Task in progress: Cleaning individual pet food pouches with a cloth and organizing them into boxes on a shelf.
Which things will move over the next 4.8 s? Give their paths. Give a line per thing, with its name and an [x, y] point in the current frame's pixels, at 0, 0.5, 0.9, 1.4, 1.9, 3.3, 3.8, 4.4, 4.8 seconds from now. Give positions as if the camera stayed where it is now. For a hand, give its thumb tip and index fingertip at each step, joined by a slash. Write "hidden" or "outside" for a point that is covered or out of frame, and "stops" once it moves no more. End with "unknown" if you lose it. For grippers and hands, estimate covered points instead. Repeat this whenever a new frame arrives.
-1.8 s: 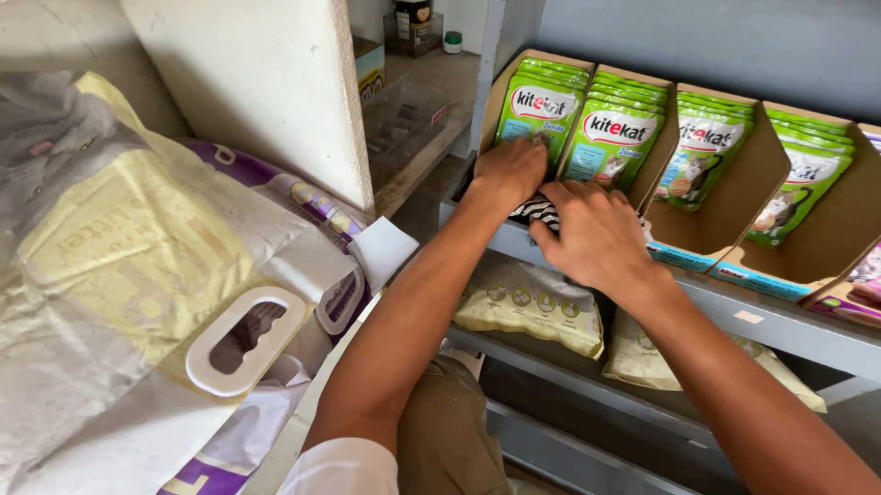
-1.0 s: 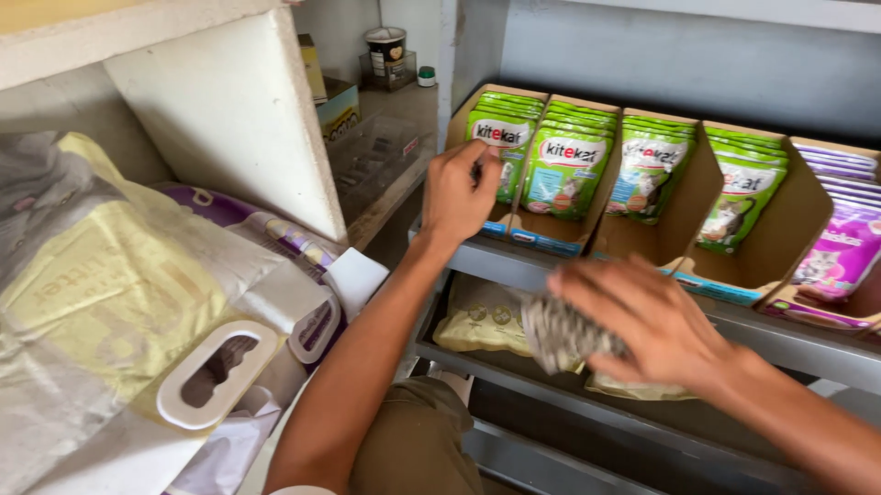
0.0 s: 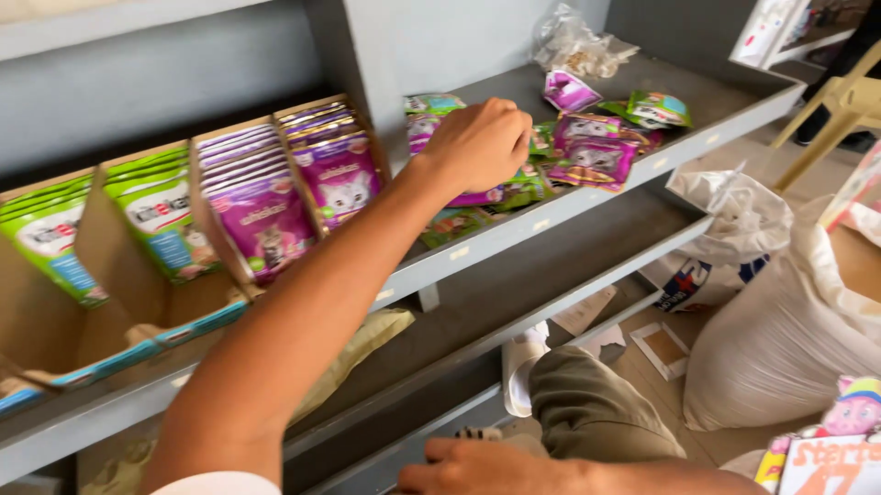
black and white striped cloth: [479, 437] [469, 474] [408, 414] [347, 299] [193, 365] [209, 338] [197, 366] [186, 389] [182, 342]
purple Whiskas pouch: [595, 161] [572, 178] [514, 113] [254, 301] [216, 298] [216, 342] [218, 324] [220, 304] [226, 338]
left hand: [518, 142]/[509, 151] [569, 184]/[536, 166] [503, 144]/[486, 130] [226, 339]/[241, 286] [142, 380]/[202, 319] [137, 393]/[220, 306] [160, 380]/[222, 314] [141, 383]/[199, 337] [132, 389]/[212, 314]
right hand: outside/[417, 492] [454, 492]/[442, 489] [440, 436]/[410, 383] [339, 308]/[336, 257] [209, 428]/[169, 345] [215, 392]/[172, 315] [214, 421]/[163, 349] [208, 453]/[142, 386] [202, 405]/[146, 332]

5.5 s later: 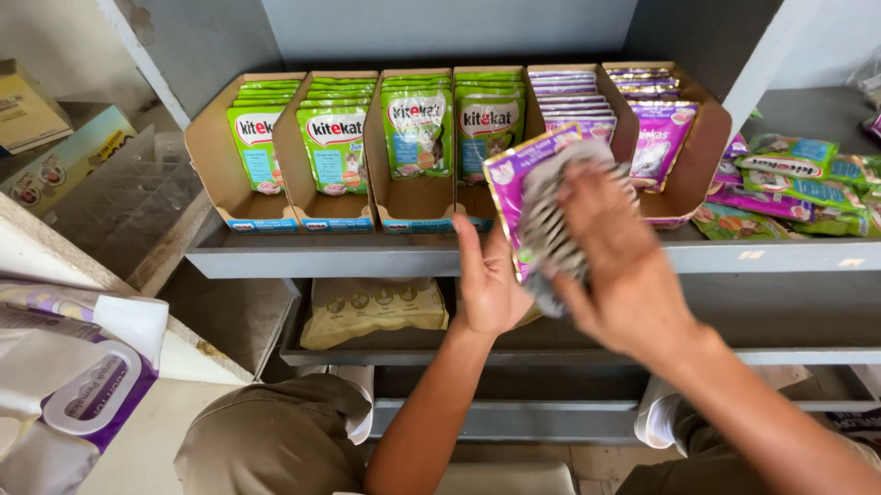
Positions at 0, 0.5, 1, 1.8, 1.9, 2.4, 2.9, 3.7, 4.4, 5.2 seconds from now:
black and white striped cloth: [564, 223] [568, 215] [542, 270] [556, 241] [552, 256] [565, 256] [564, 254] [542, 277] [571, 249] [544, 239]
purple Whiskas pouch: [537, 199] [540, 221] [546, 199] [524, 198] [530, 193] [491, 191] [489, 194] [497, 187] [489, 195] [552, 185]
left hand: [454, 221]/[544, 183] [470, 222]/[560, 196] [453, 219]/[540, 214] [479, 212]/[528, 185] [478, 210]/[531, 195] [449, 198]/[499, 150] [446, 197]/[510, 152] [445, 202]/[492, 167] [448, 198]/[507, 163] [458, 220]/[543, 205]
right hand: [550, 267]/[564, 188] [550, 268]/[549, 188] [532, 317]/[524, 238] [552, 296]/[542, 216] [548, 309]/[531, 232] [555, 321]/[537, 244] [553, 318]/[534, 244] [555, 329]/[524, 258] [573, 300]/[546, 227] [540, 293]/[530, 217]

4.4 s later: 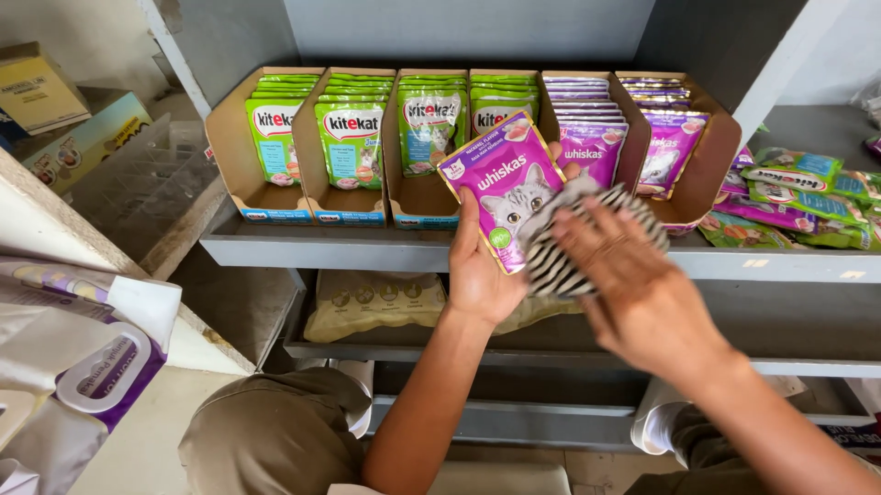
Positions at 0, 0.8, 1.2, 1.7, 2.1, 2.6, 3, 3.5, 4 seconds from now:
black and white striped cloth: [585, 245] [560, 233] [582, 219] [562, 234] [579, 223] [564, 239] [619, 253] [736, 175] [568, 230]
purple Whiskas pouch: [507, 190] [568, 183] [545, 223] [569, 180] [566, 203] [573, 190] [581, 183] [545, 195] [572, 186]
left hand: [467, 191]/[526, 159] [474, 213]/[559, 202] [478, 214]/[573, 187] [478, 219]/[555, 198] [477, 217]/[566, 193] [481, 216]/[557, 196] [548, 219]/[535, 143] [511, 203]/[532, 172] [476, 220]/[555, 197]
right hand: [584, 295]/[561, 222] [552, 287]/[547, 211] [560, 259]/[569, 178] [549, 287]/[544, 213] [558, 269]/[562, 192] [541, 291]/[540, 215] [576, 249]/[591, 220] [780, 178]/[792, 126] [546, 283]/[547, 202]

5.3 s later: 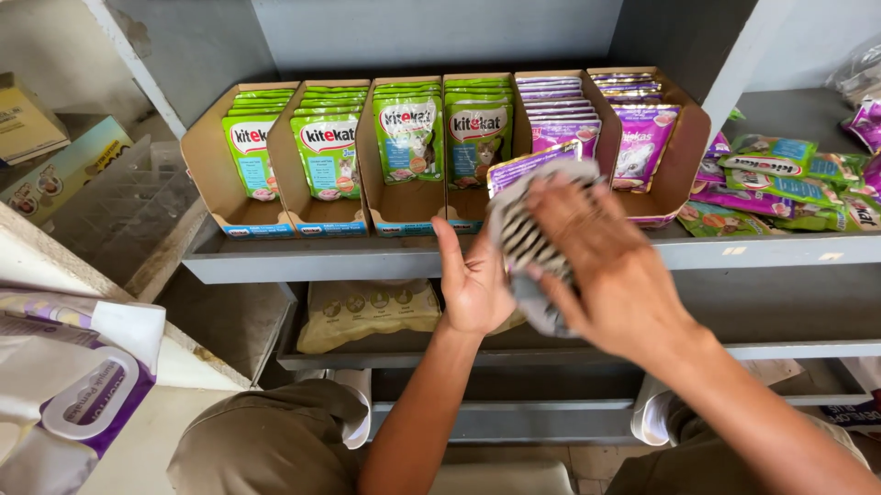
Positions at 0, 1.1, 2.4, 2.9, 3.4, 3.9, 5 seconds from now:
black and white striped cloth: [544, 241] [531, 245] [524, 248] [539, 228] [513, 261] [527, 259] [541, 264]
purple Whiskas pouch: [537, 186] [522, 189] [529, 191] [512, 199] [500, 193] [470, 190] [497, 187]
left hand: [435, 226]/[528, 199] [427, 217]/[502, 190] [430, 221]/[512, 207] [421, 215]/[501, 173] [460, 210]/[518, 188] [430, 195]/[489, 146] [457, 207]/[483, 186]
right hand: [536, 273]/[534, 198] [527, 298]/[509, 223] [524, 297]/[504, 227] [536, 278]/[530, 205] [519, 308]/[498, 246] [518, 314]/[506, 239] [540, 316]/[514, 255]

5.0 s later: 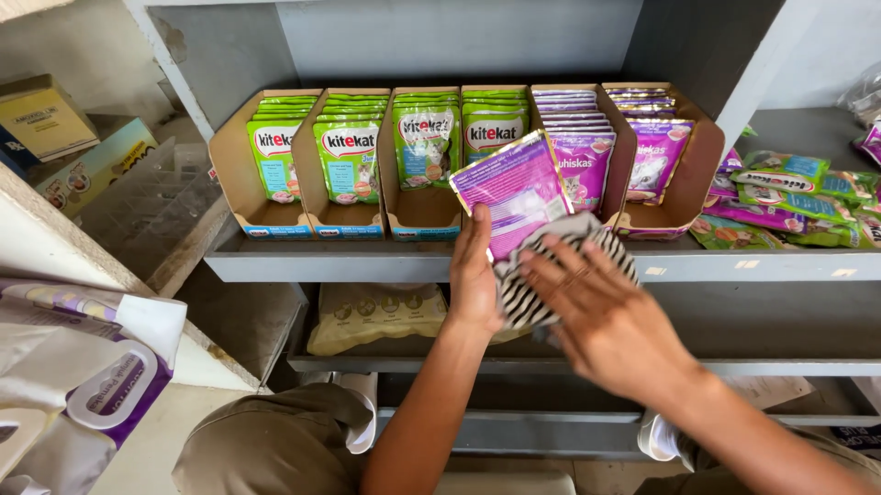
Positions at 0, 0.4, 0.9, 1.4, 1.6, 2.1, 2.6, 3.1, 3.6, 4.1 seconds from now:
black and white striped cloth: [557, 272] [573, 250] [551, 280] [573, 257] [567, 262] [571, 235] [550, 259] [572, 226] [561, 233] [552, 257]
purple Whiskas pouch: [515, 197] [500, 197] [517, 199] [515, 200] [521, 201] [545, 212] [564, 204] [541, 226] [543, 210] [546, 193]
left hand: [475, 215]/[500, 195] [472, 215]/[498, 190] [476, 216]/[511, 199] [483, 216]/[517, 194] [485, 218]/[518, 195] [469, 220]/[549, 200] [482, 231]/[552, 219] [479, 228]/[561, 199] [482, 233]/[560, 209] [473, 243]/[555, 213]
right hand: [555, 325]/[532, 262] [568, 302]/[548, 238] [561, 326]/[529, 264] [574, 305]/[546, 245] [571, 306]/[548, 246] [569, 287]/[554, 219] [540, 306]/[525, 237] [561, 273]/[556, 198] [560, 284]/[544, 215] [527, 289]/[551, 199]

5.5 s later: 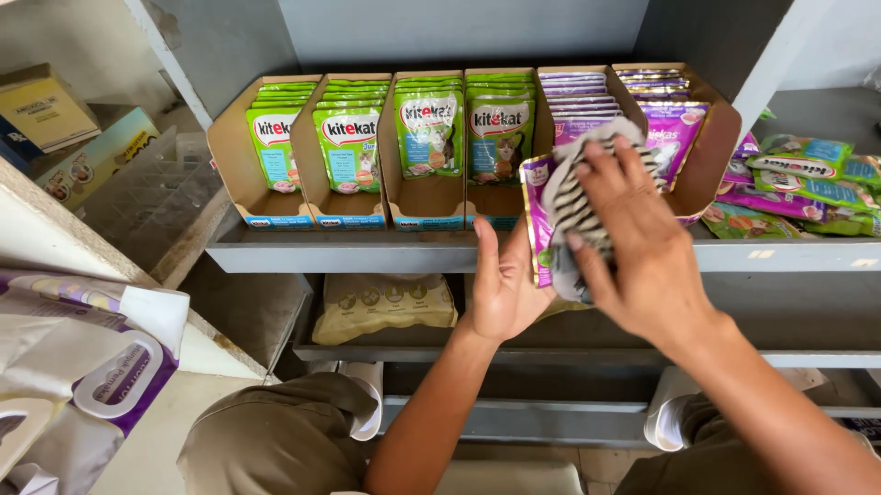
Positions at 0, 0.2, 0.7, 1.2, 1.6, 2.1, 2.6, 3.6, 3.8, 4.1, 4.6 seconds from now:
black and white striped cloth: [589, 203] [553, 258] [624, 237] [676, 255] [787, 254] [696, 231] [691, 230] [748, 247] [751, 246] [774, 245] [774, 247]
purple Whiskas pouch: [553, 213] [529, 186] [533, 188] [631, 176] [793, 99] [754, 55] [688, 132] [669, 136] stops
left hand: [473, 220]/[564, 185] [436, 205]/[517, 173] [498, 212]/[516, 179] [614, 170]/[609, 97] [765, 103]/[762, 83] [742, 57]/[737, 32] [666, 107]/[685, 87] [690, 202]/[682, 212] [698, 203]/[687, 210] [818, 146]/[780, 153] [811, 138]/[830, 137]
right hand: [571, 248]/[568, 177] [555, 310]/[519, 252] [628, 247]/[623, 214] [658, 224]/[667, 211] [793, 199]/[765, 230] [676, 246]/[677, 197] [654, 237]/[651, 193] [637, 254]/[665, 258] [639, 255]/[663, 256] [651, 246]/[671, 238] [667, 256]/[679, 254]

